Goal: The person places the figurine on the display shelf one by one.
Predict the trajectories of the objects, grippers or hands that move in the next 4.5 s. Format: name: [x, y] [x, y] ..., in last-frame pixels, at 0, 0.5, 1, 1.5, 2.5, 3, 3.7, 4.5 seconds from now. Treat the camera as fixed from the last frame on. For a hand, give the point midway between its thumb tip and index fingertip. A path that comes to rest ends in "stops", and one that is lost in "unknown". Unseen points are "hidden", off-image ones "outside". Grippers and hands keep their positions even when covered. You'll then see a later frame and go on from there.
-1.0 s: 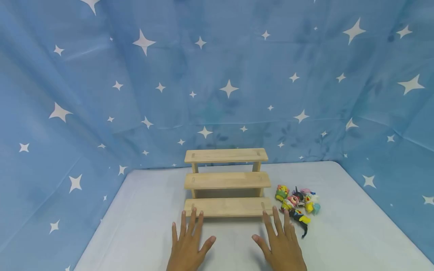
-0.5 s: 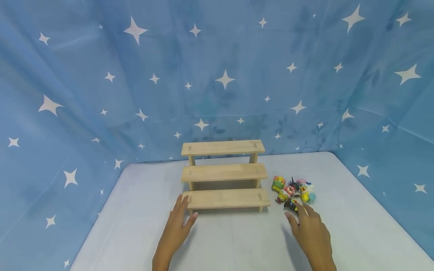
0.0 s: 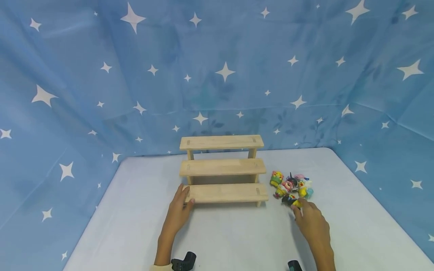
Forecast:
yellow figurine with black eared hat: [292, 201] [292, 201] [289, 202] [287, 202] [285, 207] [284, 206] [281, 190] [258, 166]
right hand: [301, 206] [303, 203] [301, 205] [298, 206] [293, 209] [292, 206] [288, 189] [259, 168]

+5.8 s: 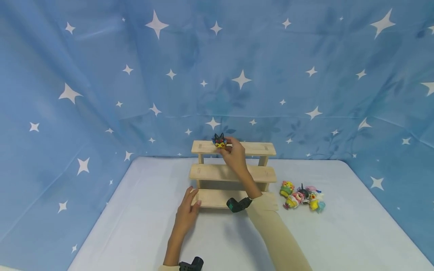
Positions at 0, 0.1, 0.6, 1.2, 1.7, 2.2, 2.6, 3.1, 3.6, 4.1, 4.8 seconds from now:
right hand: [223, 144] [220, 143] stops

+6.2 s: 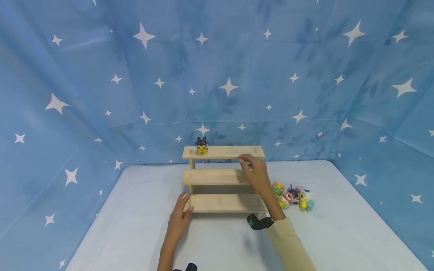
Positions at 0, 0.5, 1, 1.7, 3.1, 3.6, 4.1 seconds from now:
right hand: [243, 159] [278, 171] [296, 188] [292, 198] [295, 197] [294, 194] [290, 192]

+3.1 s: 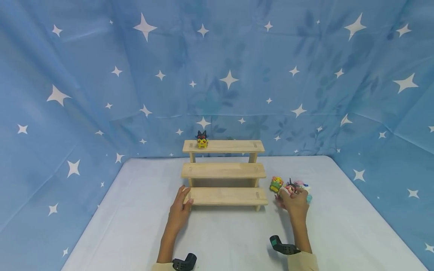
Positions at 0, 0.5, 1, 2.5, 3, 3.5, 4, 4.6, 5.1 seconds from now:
pink bear figurine with red hat: [287, 190] [288, 188] [287, 185] [272, 157] [260, 144] [252, 142] [247, 139] [245, 136] [245, 136]
right hand: [294, 191] [293, 188] [289, 186] [274, 156] [264, 144] [256, 143] [250, 140] stops

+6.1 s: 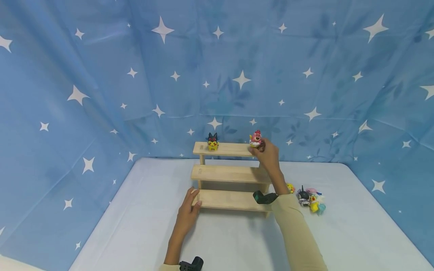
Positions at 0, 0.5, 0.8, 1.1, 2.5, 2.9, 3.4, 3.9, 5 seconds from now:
right hand: [258, 144] [258, 144] [259, 144] [259, 144] [283, 157] [292, 181] [288, 186] [289, 186] [281, 194]

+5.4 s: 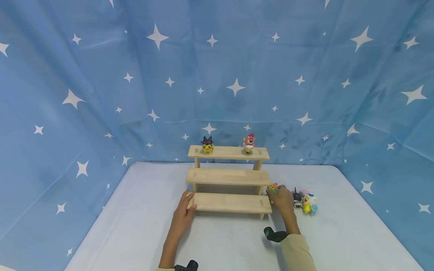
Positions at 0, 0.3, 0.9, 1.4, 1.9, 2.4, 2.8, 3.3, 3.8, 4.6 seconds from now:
yellow and green figurine with pink hat: [273, 189] [275, 189] [280, 180] [287, 177] [287, 171] [270, 169] [251, 169] [224, 171] [213, 169] [208, 169]
right hand: [278, 191] [279, 190] [287, 181] [289, 177] [287, 170] [270, 170] [253, 173] [225, 174] [214, 172] [210, 170]

